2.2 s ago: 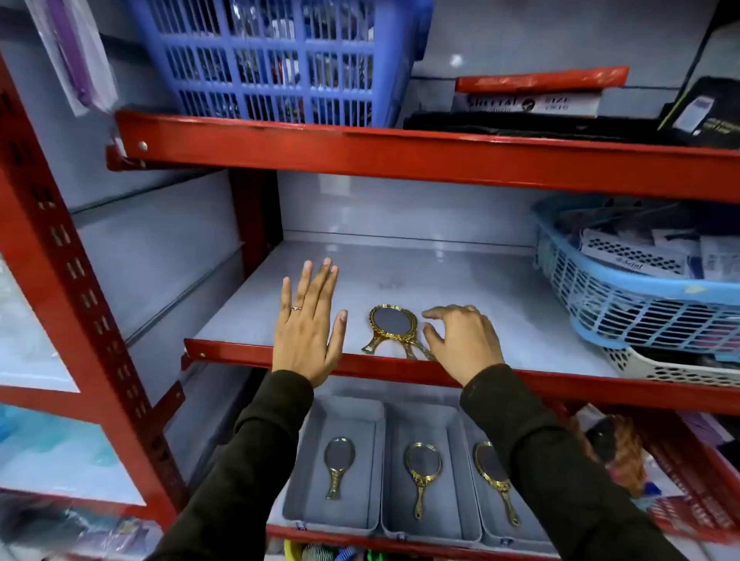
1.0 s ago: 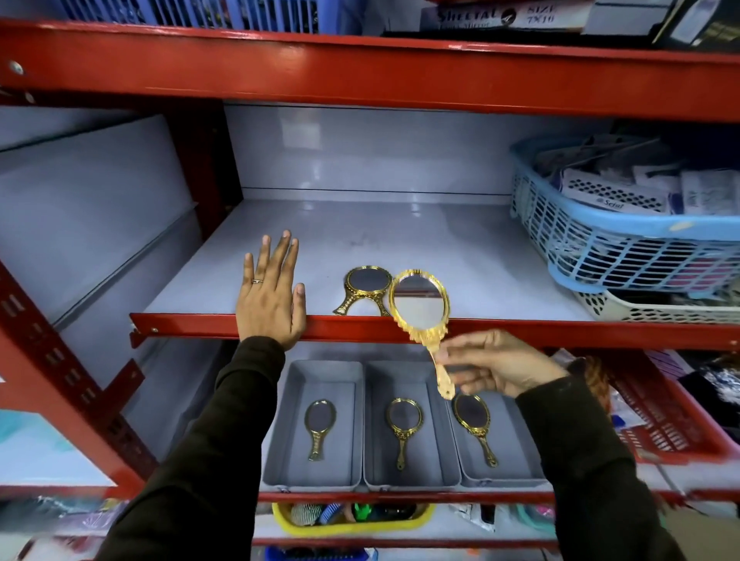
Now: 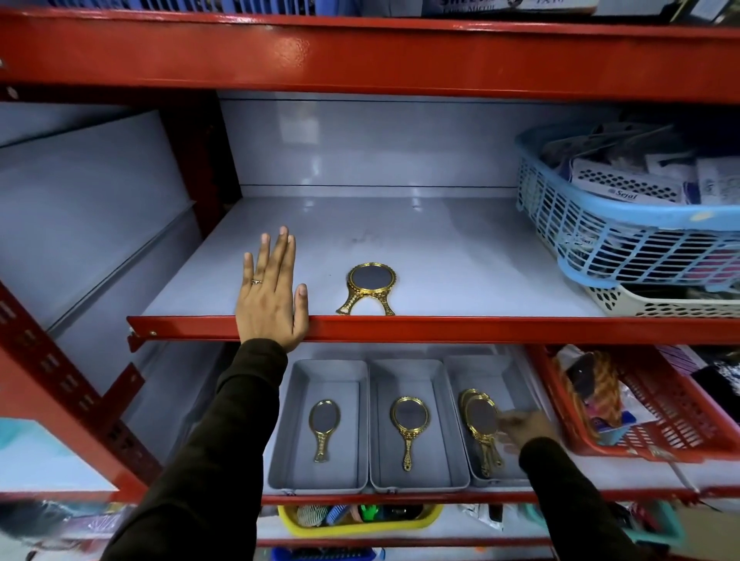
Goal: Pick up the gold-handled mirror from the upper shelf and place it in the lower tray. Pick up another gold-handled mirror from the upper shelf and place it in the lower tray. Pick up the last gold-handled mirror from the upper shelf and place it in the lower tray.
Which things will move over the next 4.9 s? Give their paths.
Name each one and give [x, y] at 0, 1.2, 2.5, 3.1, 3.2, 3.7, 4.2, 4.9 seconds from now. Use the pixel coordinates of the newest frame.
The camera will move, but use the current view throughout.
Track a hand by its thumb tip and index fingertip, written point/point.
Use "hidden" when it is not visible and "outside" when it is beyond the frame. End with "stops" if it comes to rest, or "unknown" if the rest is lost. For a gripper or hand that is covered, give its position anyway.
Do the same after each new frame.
round gold hand mirror: [375, 283] [403, 319] [409, 424] stops
small oval dull-gold hand mirror: [355, 295] [355, 295] [359, 287] [364, 273] [375, 278] [378, 287] [385, 267] [337, 424]
right hand: [497, 432]/[494, 432] [416, 371]/[410, 363] [360, 283]/[377, 287] [368, 301]/[379, 295] [379, 306]/[385, 297] [377, 298]/[402, 288] [383, 285]/[397, 281] [345, 443]/[346, 443]

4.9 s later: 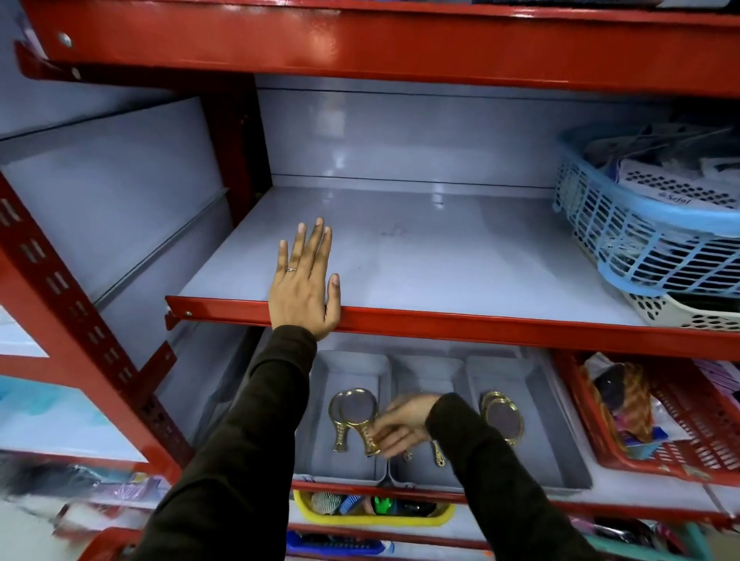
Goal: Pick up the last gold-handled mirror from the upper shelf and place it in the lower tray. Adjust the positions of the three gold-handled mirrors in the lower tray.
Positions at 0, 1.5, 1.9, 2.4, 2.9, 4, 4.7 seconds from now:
ornate oval gold hand mirror: [504, 423] [504, 423] [504, 423] [513, 421] [513, 411] stops
ornate oval gold hand mirror: [490, 404] [490, 404] [490, 404] [502, 412] hidden [500, 415] hidden
left hand: [332, 276]/[322, 229] [469, 421]/[464, 390] [505, 399]/[506, 413] [500, 392]/[521, 411] [505, 384]/[517, 408] [497, 406]/[494, 421] [501, 412]/[505, 434]
right hand: [369, 435]/[370, 435] [529, 457]/[516, 447] [553, 421]/[544, 425] [539, 403]/[518, 420] [534, 402]/[517, 415] [525, 452]/[516, 444] [526, 452]/[513, 450]

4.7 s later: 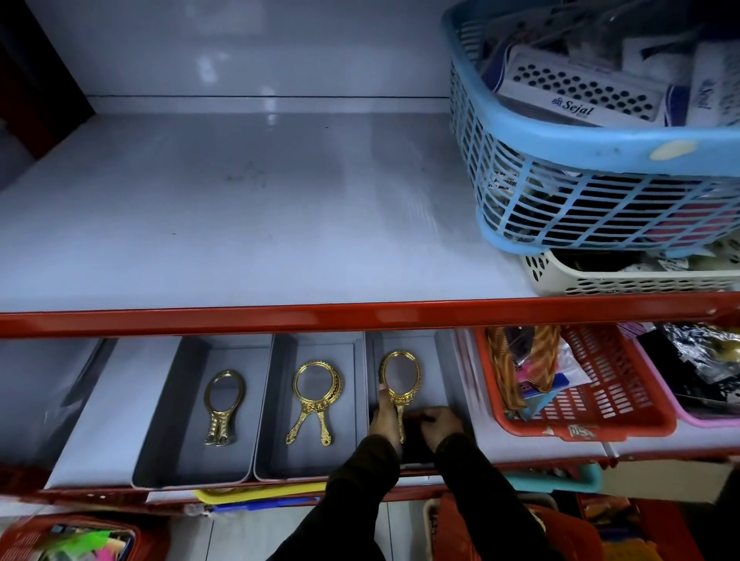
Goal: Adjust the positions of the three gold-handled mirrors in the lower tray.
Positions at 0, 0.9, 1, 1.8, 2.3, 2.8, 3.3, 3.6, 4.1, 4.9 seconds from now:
left hand: [384, 386]/[396, 403] [388, 379]/[397, 398] [388, 380]/[396, 399] [303, 368]/[339, 371] [273, 383]/[295, 396] [280, 389]/[305, 400] [283, 392]/[317, 403] [278, 392]/[313, 408] [228, 411]/[266, 417] [147, 384]/[181, 395]
right hand: [416, 421]/[405, 418] [414, 423]/[405, 422] [411, 423]/[407, 422] [383, 386]/[372, 392] [323, 396]/[326, 405] [322, 405]/[311, 418] [325, 412]/[311, 423] [325, 413]/[310, 429] [317, 413]/[308, 428] [222, 379]/[234, 394]

